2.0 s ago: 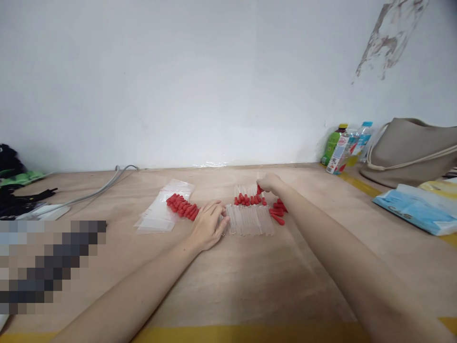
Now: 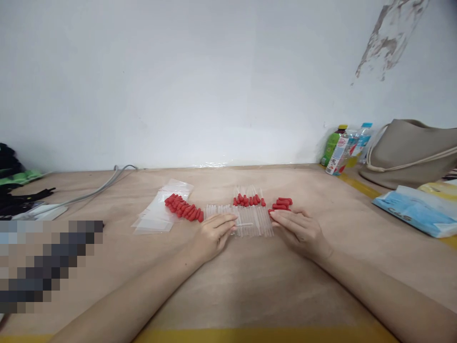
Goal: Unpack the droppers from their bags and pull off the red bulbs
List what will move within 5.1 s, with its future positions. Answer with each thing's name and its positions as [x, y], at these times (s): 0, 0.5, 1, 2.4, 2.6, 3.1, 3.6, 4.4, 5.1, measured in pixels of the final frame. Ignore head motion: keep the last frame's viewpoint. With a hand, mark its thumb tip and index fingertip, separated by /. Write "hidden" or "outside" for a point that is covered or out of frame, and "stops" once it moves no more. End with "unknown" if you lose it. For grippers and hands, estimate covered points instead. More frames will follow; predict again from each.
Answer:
red rubber bulb: [271, 214] [287, 182] [280, 193] hidden hidden hidden hidden hidden hidden
clear dropper tube: [241, 225] [241, 205] hidden hidden hidden hidden hidden hidden hidden
red rubber bulb: [264, 202] [264, 202] [264, 202] hidden [264, 183] hidden hidden hidden hidden
clear dropper tube: hidden hidden hidden hidden [254, 172] [243, 231] [243, 236] stops
left hand: [233, 229]/[240, 225] [239, 212]/[245, 208] [254, 236]/[256, 221] [238, 236]/[245, 228] [236, 232]/[243, 215] [243, 235]/[245, 230] [241, 237]/[243, 235] stops
right hand: [278, 225]/[270, 217] [288, 184]/[289, 185] [281, 192]/[283, 193] unknown

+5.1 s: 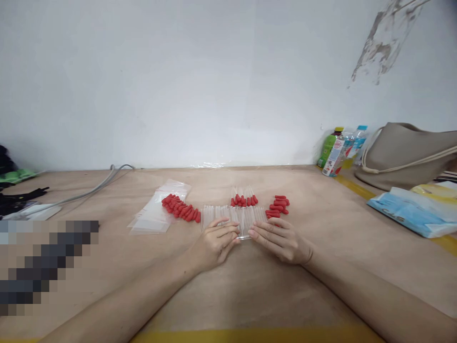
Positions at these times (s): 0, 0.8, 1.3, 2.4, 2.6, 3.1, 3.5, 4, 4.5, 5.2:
clear dropper tube: [243, 237] [228, 208] [243, 216] hidden hidden hidden hidden hidden hidden hidden
red rubber bulb: hidden hidden hidden [256, 199] [259, 193] [252, 226] [258, 220] [265, 213] [273, 205] [284, 192]
clear dropper tube: hidden hidden hidden hidden [253, 182] [241, 224] [239, 231] [240, 234] [232, 220] [241, 216]
left hand: [237, 240]/[242, 239] [223, 215]/[233, 207] [242, 225]/[248, 217] [232, 226]/[235, 219] [231, 226]/[234, 217] [235, 227]/[243, 218] [239, 232]/[243, 228] [238, 236]/[242, 235] [224, 224]/[228, 221] [239, 227]/[247, 217]
right hand: [267, 242]/[251, 236] [289, 193]/[287, 189] [285, 192]/[284, 193] [256, 200]/[258, 199] [257, 192]/[260, 194] [253, 225]/[248, 223] [246, 233]/[242, 228] [252, 234]/[245, 232] [273, 210]/[267, 205] [286, 190]/[286, 189]

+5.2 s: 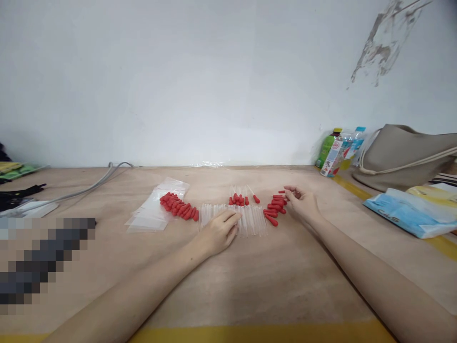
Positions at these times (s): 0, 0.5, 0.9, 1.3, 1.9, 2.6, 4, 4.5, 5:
red rubber bulb: [256, 199] [256, 199] [256, 199] [254, 200] [248, 224] hidden [285, 190] [278, 197] hidden
clear dropper tube: [251, 191] [251, 191] [251, 191] [249, 191] [235, 221] [234, 232] [248, 210] hidden hidden
left hand: [236, 225]/[245, 216] [234, 229]/[238, 217] [232, 225]/[236, 217] [231, 226]/[234, 217] [235, 227]/[242, 218] [237, 231]/[241, 227] [244, 214]/[248, 217] [242, 231]/[242, 215] [225, 225]/[227, 223]
right hand: [284, 189]/[284, 188] [283, 192]/[285, 193] [273, 188]/[274, 192] [257, 196]/[259, 196] [250, 224]/[244, 217] [244, 232]/[239, 228] [289, 194]/[286, 191] [275, 209]/[275, 208] [268, 197]/[267, 201]

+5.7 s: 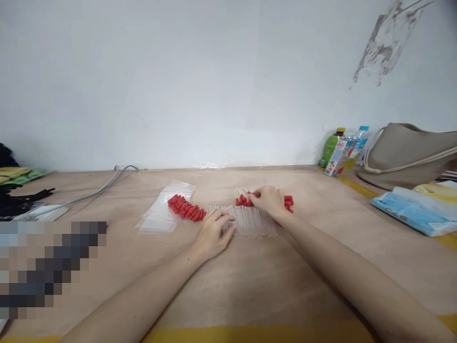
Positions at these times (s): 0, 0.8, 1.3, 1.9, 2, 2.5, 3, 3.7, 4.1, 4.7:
red rubber bulb: [251, 195] [251, 228] [250, 233] [274, 210] [277, 207] [292, 193] [287, 197] hidden hidden hidden
clear dropper tube: [243, 191] [241, 226] [241, 232] [241, 232] [235, 222] [262, 206] [270, 218] hidden hidden hidden
left hand: [233, 226]/[236, 221] [242, 230]/[246, 228] [243, 234]/[247, 235] [236, 232]/[241, 233] [232, 226]/[236, 225] [257, 211]/[264, 212] [284, 236]/[279, 216] [226, 229]/[230, 220] [227, 229]/[231, 223] [224, 227]/[229, 216]
right hand: [251, 193]/[253, 201] [248, 235]/[244, 223] [249, 234]/[242, 230] [268, 229]/[257, 227] [276, 216]/[269, 212] [293, 196]/[292, 195] [291, 200]/[290, 199] [295, 196]/[294, 197] [259, 195]/[260, 197] [245, 191]/[247, 196]

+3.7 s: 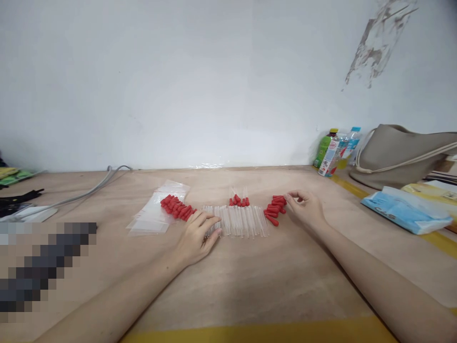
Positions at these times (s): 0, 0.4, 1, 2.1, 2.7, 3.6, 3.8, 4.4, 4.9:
red rubber bulb: hidden hidden [237, 192] [238, 237] [261, 218] [290, 195] [283, 197] hidden hidden
clear dropper tube: hidden hidden [230, 188] [230, 236] [233, 238] [258, 211] [261, 219] hidden hidden
left hand: [218, 229]/[223, 221] [219, 229]/[223, 223] [216, 228]/[221, 217] [231, 238]/[234, 237] [227, 240]/[231, 237] [254, 217]/[258, 220] [266, 226]/[263, 224] [212, 227]/[216, 222] [212, 227]/[216, 222]
right hand: [287, 196]/[286, 197] [252, 195]/[253, 197] [238, 192]/[241, 197] [239, 238]/[234, 235] [246, 240]/[241, 236] [288, 198]/[286, 196] [288, 198]/[286, 195] [280, 204]/[279, 206] [272, 192]/[270, 192]

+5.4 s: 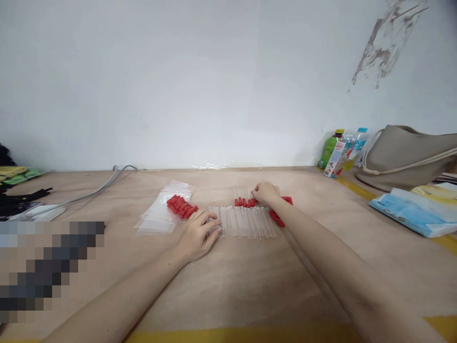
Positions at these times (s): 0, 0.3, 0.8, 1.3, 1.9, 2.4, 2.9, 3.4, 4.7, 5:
red rubber bulb: hidden hidden hidden [262, 193] [250, 235] [267, 218] [282, 203] [295, 190] hidden hidden
clear dropper tube: hidden hidden hidden [261, 178] [241, 233] [241, 239] [232, 232] [217, 206] hidden hidden
left hand: [219, 228]/[222, 225] [219, 228]/[222, 227] [219, 228]/[222, 228] [219, 229]/[223, 224] [239, 238]/[245, 227] [238, 239]/[242, 236] [224, 235]/[230, 232] [211, 213]/[221, 207] [221, 221]/[225, 215] [221, 222]/[224, 215]
right hand: [254, 190]/[256, 197] [254, 198]/[256, 201] [254, 201]/[256, 203] [260, 189]/[260, 197] [253, 238]/[247, 233] [251, 240]/[245, 236] [267, 236]/[257, 230] [297, 195]/[297, 188] [273, 195]/[272, 197] [250, 200]/[254, 202]

